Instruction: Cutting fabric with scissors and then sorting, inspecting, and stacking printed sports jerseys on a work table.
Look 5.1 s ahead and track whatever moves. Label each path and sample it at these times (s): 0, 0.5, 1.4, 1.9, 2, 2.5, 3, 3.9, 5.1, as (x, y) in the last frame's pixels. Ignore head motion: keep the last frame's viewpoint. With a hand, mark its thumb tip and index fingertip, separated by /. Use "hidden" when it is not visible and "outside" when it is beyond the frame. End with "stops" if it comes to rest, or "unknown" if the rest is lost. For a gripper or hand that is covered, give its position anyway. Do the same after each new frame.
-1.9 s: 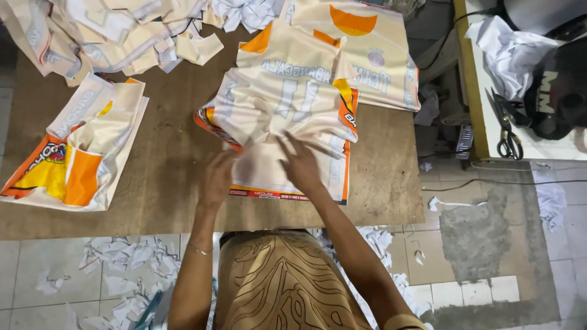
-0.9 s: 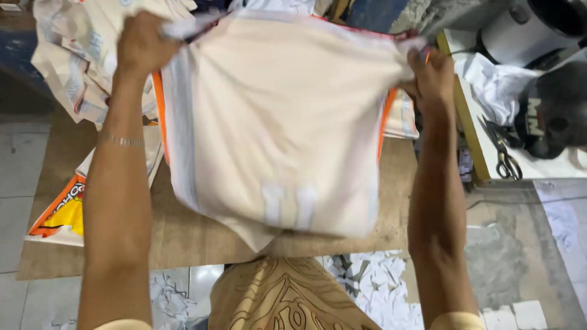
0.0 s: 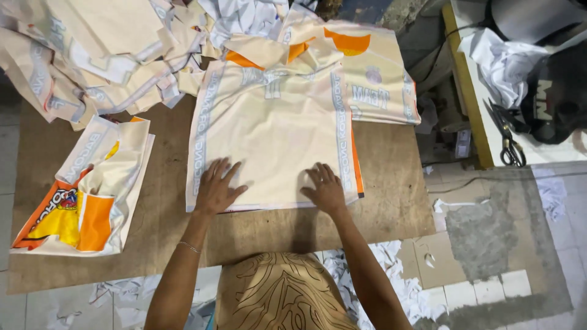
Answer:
cream inside-out number 11 jersey: (273, 133) (279, 170) (321, 113) (401, 80) (425, 78) (471, 61) (403, 20) (337, 72) (337, 72)
yellow Team Lakay 19 jersey front panel: (87, 188) (87, 188) (87, 188) (87, 188) (87, 188) (87, 188) (87, 188) (87, 188) (172, 228)
left hand: (245, 191)/(239, 166) (205, 175)/(188, 171) (120, 29)/outside outside outside outside (263, 65)/(253, 44) (166, 183)/(152, 180) (214, 162)/(211, 161)
right hand: (303, 189)/(308, 169) (344, 166)/(362, 163) (480, 79)/(498, 52) (555, 28)/(569, 20) (556, 48)/(574, 37) (523, 37)/(528, 32) (453, 79)/(462, 74) (266, 184)/(262, 178) (310, 182)/(309, 182)

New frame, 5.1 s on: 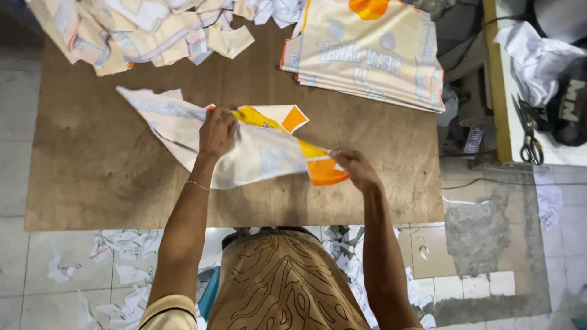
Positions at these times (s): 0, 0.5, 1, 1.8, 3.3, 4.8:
yellow Team Lakay 19 jersey front panel: (248, 147) (306, 75) (318, 115) (342, 138) (305, 148) (305, 151)
left hand: (236, 125)/(233, 123) (136, 30)/(143, 11) (275, 177)/(275, 159) (275, 187)/(275, 158) (247, 170)/(237, 129) (294, 188)/(294, 168)
right hand: (332, 154)/(330, 154) (471, 49)/(462, 61) (379, 95)/(391, 91) (331, 174)/(355, 156) (347, 163)/(367, 148) (303, 174)/(310, 165)

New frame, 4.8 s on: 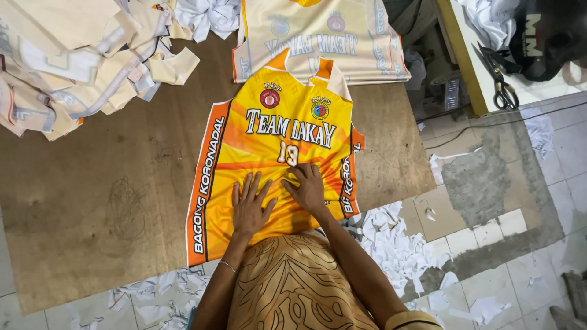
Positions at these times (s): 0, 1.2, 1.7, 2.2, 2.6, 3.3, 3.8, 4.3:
yellow Team Lakay 19 jersey front panel: (275, 160) (68, 224) (68, 224) (68, 224) (68, 224) (68, 224) (68, 224) (128, 206)
yellow Saludo 19 jersey back panel: (55, 23) (55, 23) outside (228, 183) (255, 138) (252, 108) (251, 116) (227, 127)
left hand: (276, 198)/(272, 178) (98, 91)/(73, 82) (139, 63)/(142, 64) (305, 168)/(308, 134) (139, 79)/(129, 73) (224, 180)/(191, 149) (190, 204)/(166, 184) (229, 184)/(218, 165)
right hand: (283, 181)/(288, 170) (283, 167)/(292, 161) (272, 163)/(278, 150) (315, 176)/(312, 158) (349, 87)/(347, 62) (334, 132)/(336, 126) (350, 149)/(359, 137) (214, 170)/(221, 180)

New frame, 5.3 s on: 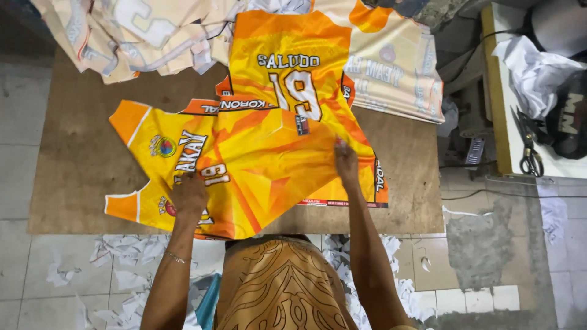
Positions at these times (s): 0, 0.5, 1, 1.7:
yellow Team Lakay 19 jersey front panel: (238, 170) (287, 199) (333, 14) (293, 103)
left hand: (206, 184)/(201, 168) (238, 178)/(242, 170) unknown
right hand: (335, 146)/(332, 151) (396, 182)/(389, 178) (484, 53)/(481, 45) (351, 186)/(353, 179)

